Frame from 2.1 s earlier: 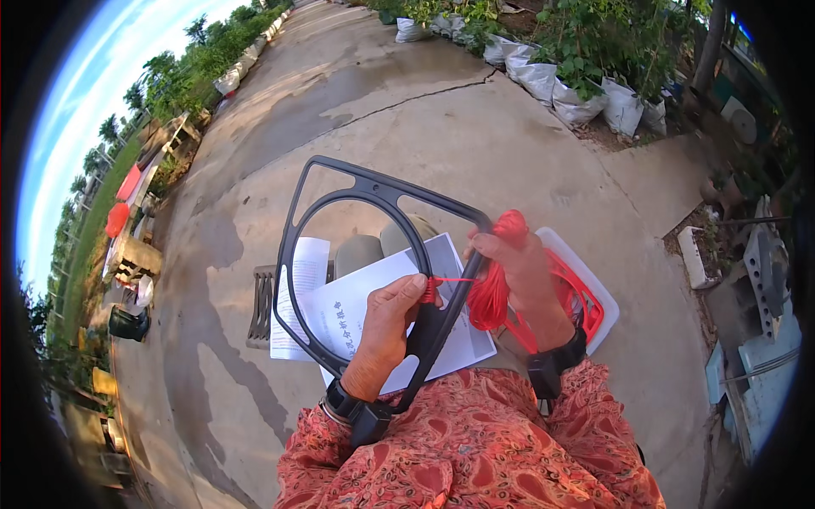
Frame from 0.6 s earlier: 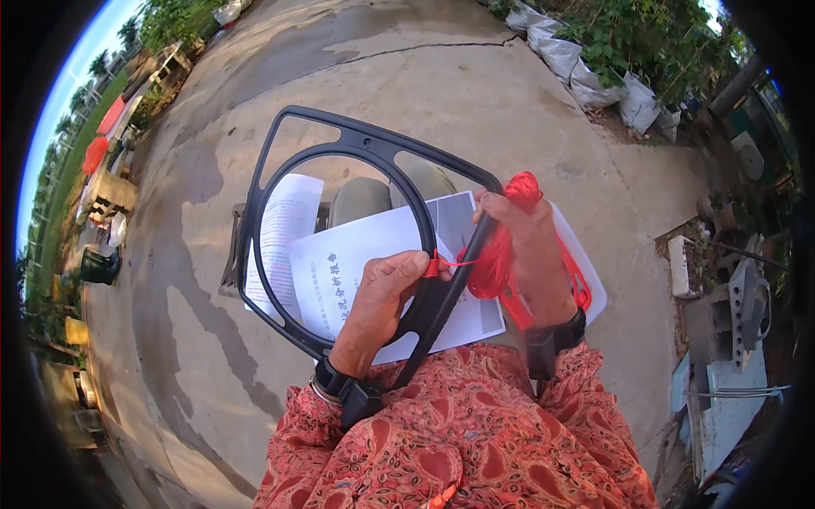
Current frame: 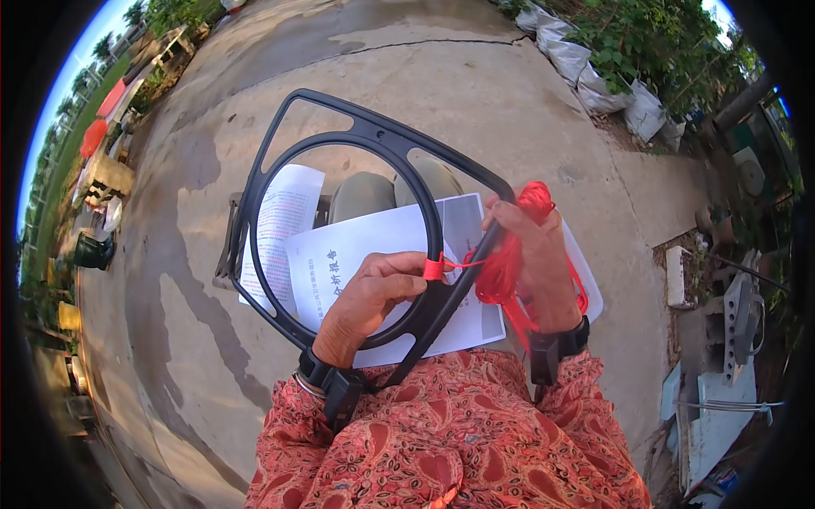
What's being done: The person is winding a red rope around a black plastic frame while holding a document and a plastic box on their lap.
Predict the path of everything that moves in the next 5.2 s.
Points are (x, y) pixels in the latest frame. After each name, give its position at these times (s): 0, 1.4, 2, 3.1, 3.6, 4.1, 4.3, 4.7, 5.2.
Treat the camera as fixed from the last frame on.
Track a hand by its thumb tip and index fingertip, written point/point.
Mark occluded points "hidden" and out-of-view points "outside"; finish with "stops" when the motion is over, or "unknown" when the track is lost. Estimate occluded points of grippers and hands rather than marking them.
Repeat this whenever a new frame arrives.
black plastic frame with ring: (353, 234) (370, 232) (369, 241) (392, 231) (393, 183) (411, 221) (402, 227) (405, 215) (401, 213)
bundle of red rope: (512, 246) (524, 254) (520, 261) (529, 281) (609, 269) (532, 57) (496, 6) (399, 209) (443, 234)
left hand: (422, 282)/(444, 267) (456, 266)/(460, 275) (453, 277)/(459, 286) (463, 279)/(465, 288) (466, 281)/(452, 282) (462, 298)/(451, 296) (456, 300)/(445, 299) (460, 311)/(452, 302) (458, 316)/(445, 312)
right hand: (502, 203)/(491, 204) (520, 214)/(512, 214) (515, 222)/(505, 227) (531, 243)/(520, 243) (616, 254)/(590, 253) unknown

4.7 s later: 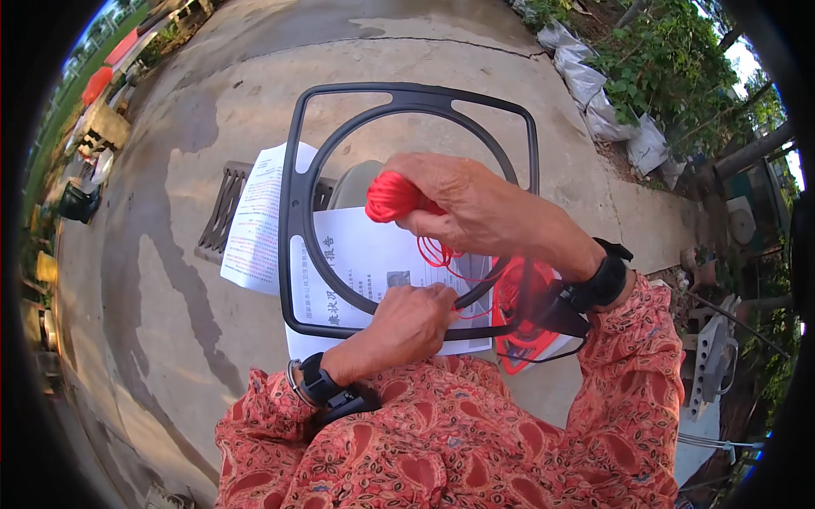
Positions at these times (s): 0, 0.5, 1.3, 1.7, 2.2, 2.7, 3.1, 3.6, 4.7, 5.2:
black plastic frame with ring: (410, 211) (407, 210) (357, 213) (353, 205) (334, 209) (326, 205) (323, 207) (340, 226) (333, 254) (333, 251)
bundle of red rope: (414, 206) (446, 237) (452, 255) (452, 255) (446, 256) (431, 265) (430, 266) (426, 279) stops
left hand: (452, 316)/(445, 306) (450, 321)/(438, 316) (418, 294)/(403, 292) (421, 297)/(405, 292) (407, 299)/(396, 294) (406, 300)/(397, 293) (409, 300)/(398, 295) (413, 302)/(401, 300) (393, 330)/(380, 331) (391, 336)/(385, 331)
right hand: (416, 217)/(398, 192) (437, 261)/(414, 258) (461, 312)/(460, 302) (467, 339)/(477, 328) (444, 312)/(447, 301) (420, 306)/(430, 304) (416, 312)/(420, 302) (461, 272)/(470, 270) (422, 328)/(411, 328) (428, 331)/(422, 325)

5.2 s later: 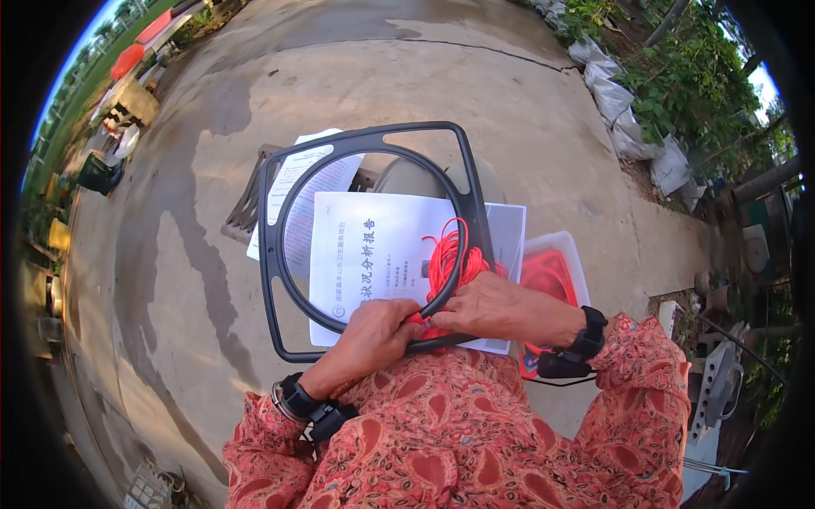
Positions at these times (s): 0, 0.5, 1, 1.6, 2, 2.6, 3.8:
black plastic frame with ring: (371, 238) (423, 224) (422, 216) (412, 209) (410, 206) (412, 204) (486, 178)
bundle of red rope: (452, 274) (481, 270) (478, 261) (528, 302) (616, 333) (674, 361) (565, 295)
left hand: (421, 327)/(415, 322) (446, 313)/(448, 297) (455, 291)/(455, 287) (467, 274)/(456, 270) (466, 270)/(458, 265) (469, 267)/(460, 266) (543, 281)/(539, 277)
right hand: (457, 325)/(452, 319) (497, 320)/(481, 309) (490, 269)/(487, 237) (502, 308)/(513, 280) (616, 292)/(620, 277) (751, 350)/(715, 354) (555, 259)/(555, 253)

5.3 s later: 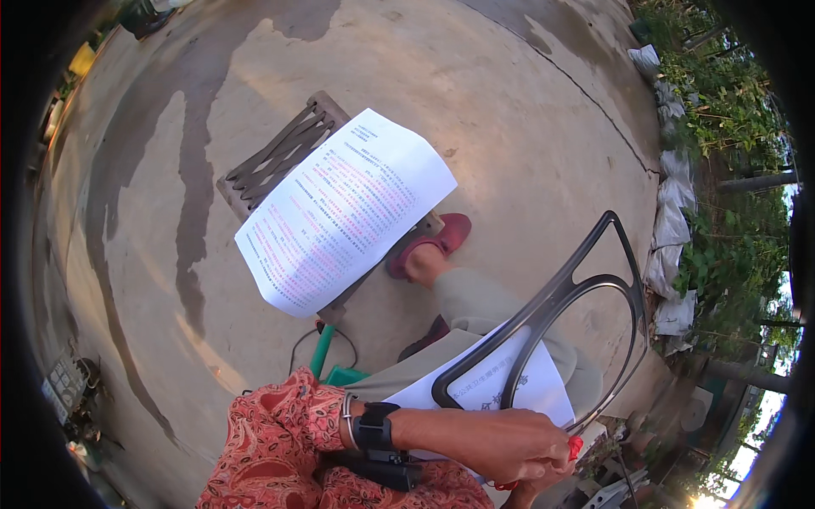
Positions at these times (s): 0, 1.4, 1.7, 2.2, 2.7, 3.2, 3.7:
black plastic frame with ring: (567, 350) (560, 379) (561, 376) (565, 384) (574, 385) (564, 377) (566, 377)
bundle of red rope: (569, 452) (538, 467) (542, 464) (552, 465) (549, 468) (542, 464) (543, 462)
left hand: (538, 466)/(547, 457) (416, 279)/(434, 261) (411, 271)/(421, 261) (470, 238)/(467, 228) (419, 275)/(425, 293) (400, 288)/(411, 305) (412, 273)/(411, 271)

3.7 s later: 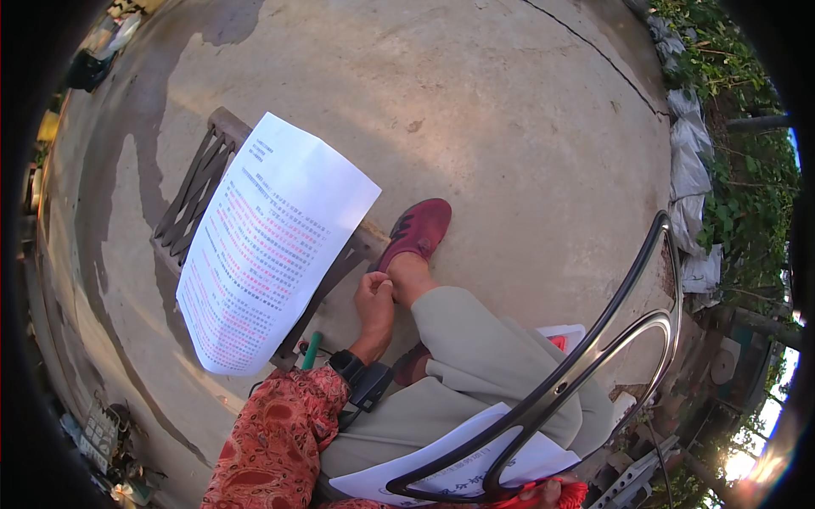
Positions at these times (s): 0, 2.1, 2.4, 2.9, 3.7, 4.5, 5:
black plastic frame with ring: (577, 394) (585, 400) (589, 400) (593, 395) (584, 393) (531, 383) (513, 371)
bundle of red rope: (544, 495) (545, 498) (544, 500) (541, 502) (541, 500) (506, 486) (493, 494)
left hand: (387, 280)/(386, 277) (442, 359)/(454, 346) (438, 373)/(451, 367) (398, 363)/(403, 366) (404, 378)/(418, 374) (337, 412)/(349, 384) (330, 374)/(343, 352)
right hand: (547, 483)/(545, 483) (554, 484)/(557, 483) (550, 487)/(558, 483) (531, 493)/(538, 489) (546, 493)/(547, 491) (500, 470)/(519, 464) (476, 480)/(505, 473)

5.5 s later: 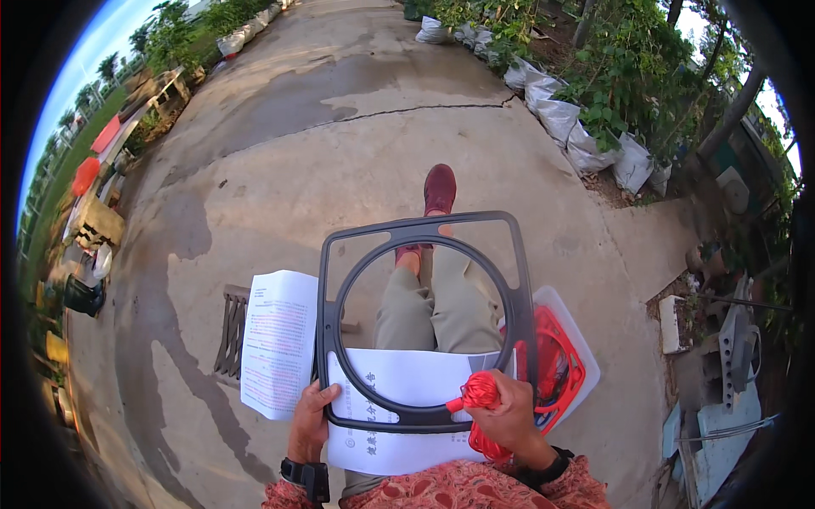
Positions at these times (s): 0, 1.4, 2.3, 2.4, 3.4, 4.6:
black plastic frame with ring: (425, 324) (419, 332) stops
bundle of red rope: (485, 411) (486, 393) (492, 385) (492, 383) (488, 386) (501, 371)
left hand: (336, 386)/(343, 375) (337, 376)/(322, 359) (455, 389)/(451, 379) (456, 389)/(452, 379) (466, 382)/(456, 377) (461, 376)/(457, 373)
right hand: (459, 403)/(475, 388) (468, 374)/(470, 366) (476, 363)/(477, 365) (477, 363)/(478, 365) (473, 365)/(473, 370) (485, 358)/(494, 343)

